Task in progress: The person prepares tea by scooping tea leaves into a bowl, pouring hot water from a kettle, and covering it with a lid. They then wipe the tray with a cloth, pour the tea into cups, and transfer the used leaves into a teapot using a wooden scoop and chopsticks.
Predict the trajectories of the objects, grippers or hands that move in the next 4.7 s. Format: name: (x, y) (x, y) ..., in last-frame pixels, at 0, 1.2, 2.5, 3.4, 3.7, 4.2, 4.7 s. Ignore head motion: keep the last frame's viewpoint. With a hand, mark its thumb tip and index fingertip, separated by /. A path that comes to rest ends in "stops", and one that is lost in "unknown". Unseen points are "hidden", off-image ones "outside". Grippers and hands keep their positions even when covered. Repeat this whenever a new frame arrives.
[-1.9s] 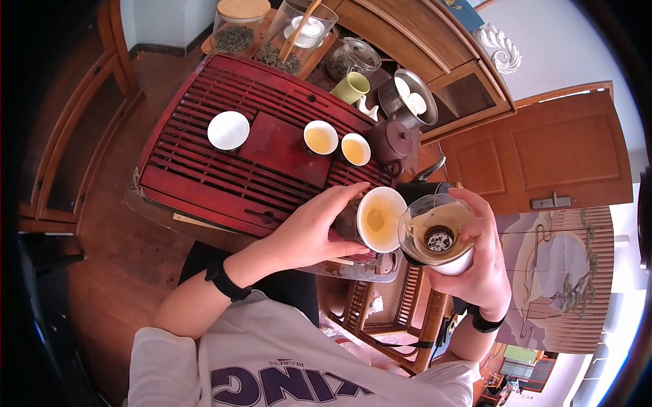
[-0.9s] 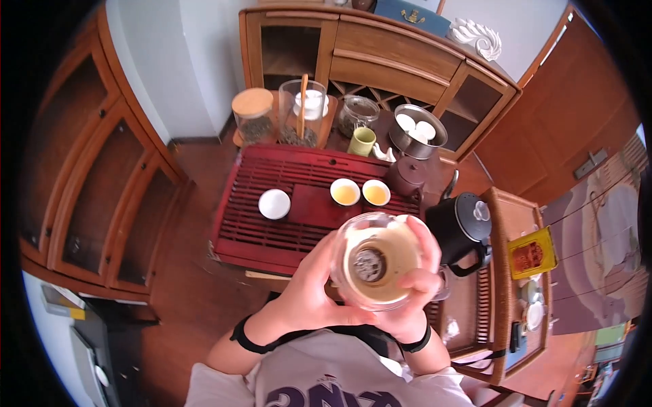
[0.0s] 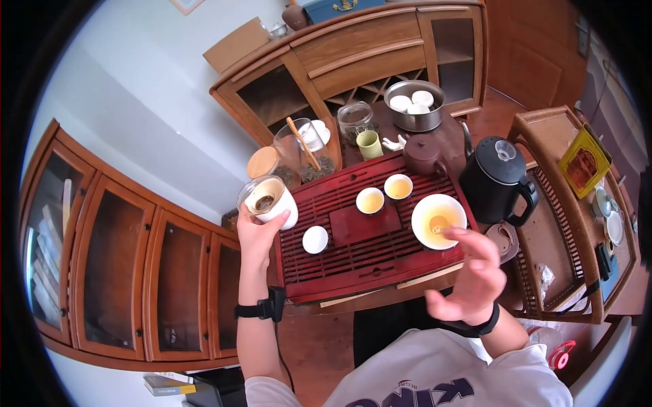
white tea brewer with glass rim and strainer: (271, 202) (286, 200) (297, 193) stops
left hand: (287, 212)/(266, 192) (303, 210)/(282, 191) (312, 204)/(294, 186) (309, 209)/(292, 185) (276, 219)/(272, 210) (333, 254)/(289, 230) (342, 251)/(316, 235)
right hand: (422, 295)/(466, 262) (420, 253)/(457, 199) (420, 252)/(457, 200) (422, 252)/(457, 200) (422, 251)/(459, 199) (419, 254)/(460, 198) (420, 254)/(465, 196)

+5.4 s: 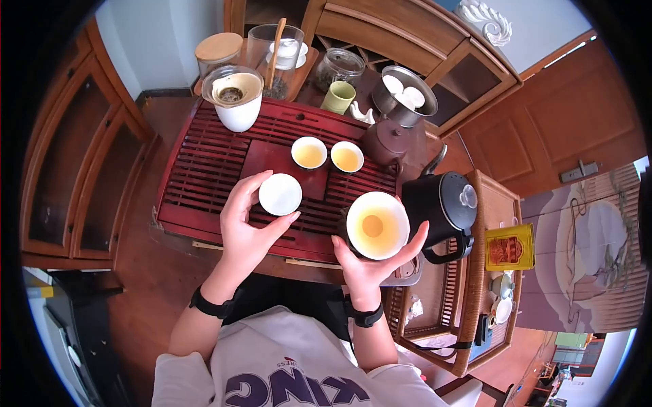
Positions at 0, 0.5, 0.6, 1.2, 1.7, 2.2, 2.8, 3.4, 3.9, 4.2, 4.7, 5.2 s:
dark tea pitcher with white interior: (376, 226) (378, 227) (377, 228) (377, 229) (378, 228) (377, 229) (376, 231) (363, 226) (356, 224) (355, 222) (352, 219) (362, 215)
small dark teacup with white interior: (280, 194) (287, 198) (287, 198) (288, 197) (288, 197) (309, 203) (316, 210) (315, 213) stops
left hand: (292, 215)/(272, 173) (296, 219)/(281, 176) (296, 219)/(282, 176) (296, 218)/(282, 175) (295, 218)/(282, 175) (316, 225)/(301, 179) (318, 232)/(310, 185) (319, 233)/(308, 190) (317, 235)/(307, 194) stops
right hand: (330, 238)/(424, 218) (330, 240)/(418, 221) (329, 241)/(429, 222) (346, 249)/(430, 213) (339, 255)/(418, 208) (342, 255)/(411, 212) (345, 250)/(405, 218) (330, 253)/(390, 209) (326, 252)/(377, 206) (327, 251)/(368, 203) (325, 250)/(362, 198) (334, 244)/(389, 192)

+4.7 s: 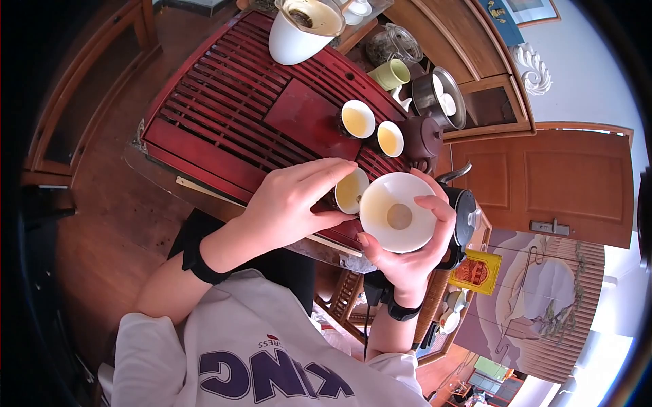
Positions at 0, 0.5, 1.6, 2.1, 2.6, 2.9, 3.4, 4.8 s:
dark tea pitcher with white interior: (399, 213) (413, 212) (406, 196) (398, 193) (394, 193) (394, 196) (405, 192) (427, 138)
right hand: (356, 234)/(418, 196) (376, 234)/(441, 198) (369, 226)/(430, 173) (364, 223)/(409, 171) (362, 223)/(404, 171) (368, 219)/(394, 180) (376, 214)/(402, 180) (405, 154)/(434, 122)

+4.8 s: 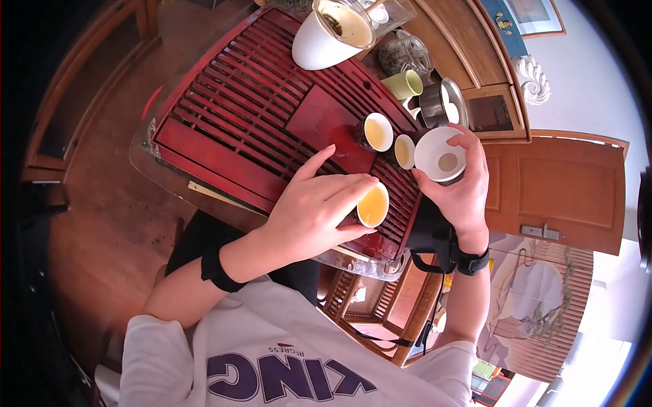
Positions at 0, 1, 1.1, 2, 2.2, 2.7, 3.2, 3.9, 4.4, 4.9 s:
dark tea pitcher with white interior: (442, 156) (444, 147) (442, 149) (443, 224) (434, 229) (452, 181) (421, 126) (404, 126) (478, 206) (430, 273)
small dark teacup with white interior: (371, 205) (370, 205) (371, 205) (364, 192) stops
left hand: (363, 227)/(376, 181) (364, 229)/(374, 184) (364, 228)/(375, 184) (360, 211)/(373, 172) (356, 209)/(372, 172) (357, 208)/(374, 174) (358, 210)/(370, 166) (357, 211)/(370, 164) (365, 224)/(377, 155) (368, 291)/(414, 208)
right hand: (420, 169)/(451, 142) (430, 165)/(444, 136) (431, 166)/(442, 138) (434, 229)/(467, 222) (416, 232)/(454, 229) (418, 198)/(464, 172) (409, 155)/(422, 114) (412, 148)/(399, 115) (461, 207)/(503, 205) (373, 300)/(449, 269)

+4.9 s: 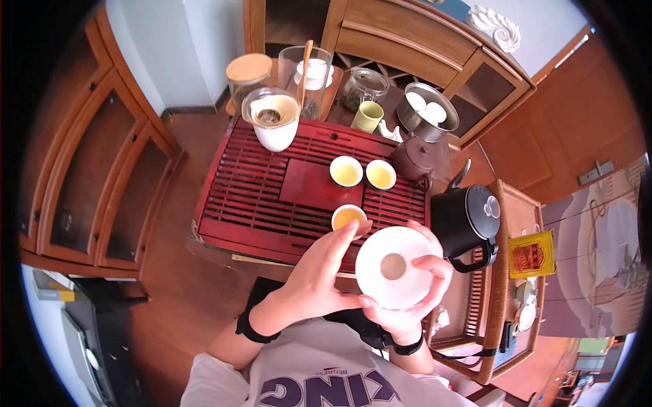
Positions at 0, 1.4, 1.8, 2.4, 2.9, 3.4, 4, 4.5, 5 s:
white tea brewer with glass rim and strainer: (273, 120) (273, 120) (273, 120) (270, 118) (273, 118) (275, 122) (271, 139) (264, 144) (260, 133)
dark tea pitcher with white interior: (396, 268) (238, 180) (245, 180) stops
left hand: (373, 302)/(354, 219) (260, 205)/(199, 147) (266, 208)/(209, 155) (265, 210)/(213, 158) stops
right hand: (350, 303)/(415, 258) (422, 242)/(448, 212) (354, 90)/(377, 46) (254, 139)/(272, 88) (265, 139)/(274, 90) (270, 136)/(281, 90) (300, 146)/(253, 110) (270, 142)/(241, 129) (262, 134)/(239, 122)

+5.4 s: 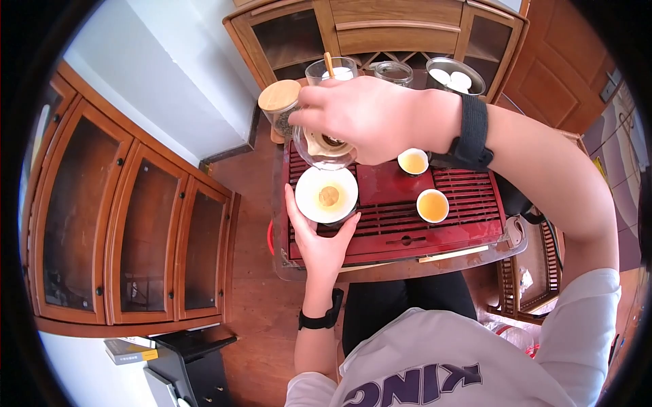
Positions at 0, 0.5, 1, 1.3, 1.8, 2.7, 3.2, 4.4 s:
white tea brewer with glass rim and strainer: (328, 140) (320, 144) (307, 136) (308, 124) (304, 104) (306, 137) (326, 132) (328, 134)
right hand: (353, 141)/(301, 118) (335, 149)/(290, 123) (313, 161)/(286, 148) (318, 157)/(283, 150) (309, 143)/(274, 143) (317, 142)/(278, 119) (327, 147)/(320, 106) (448, 190)/(449, 118)

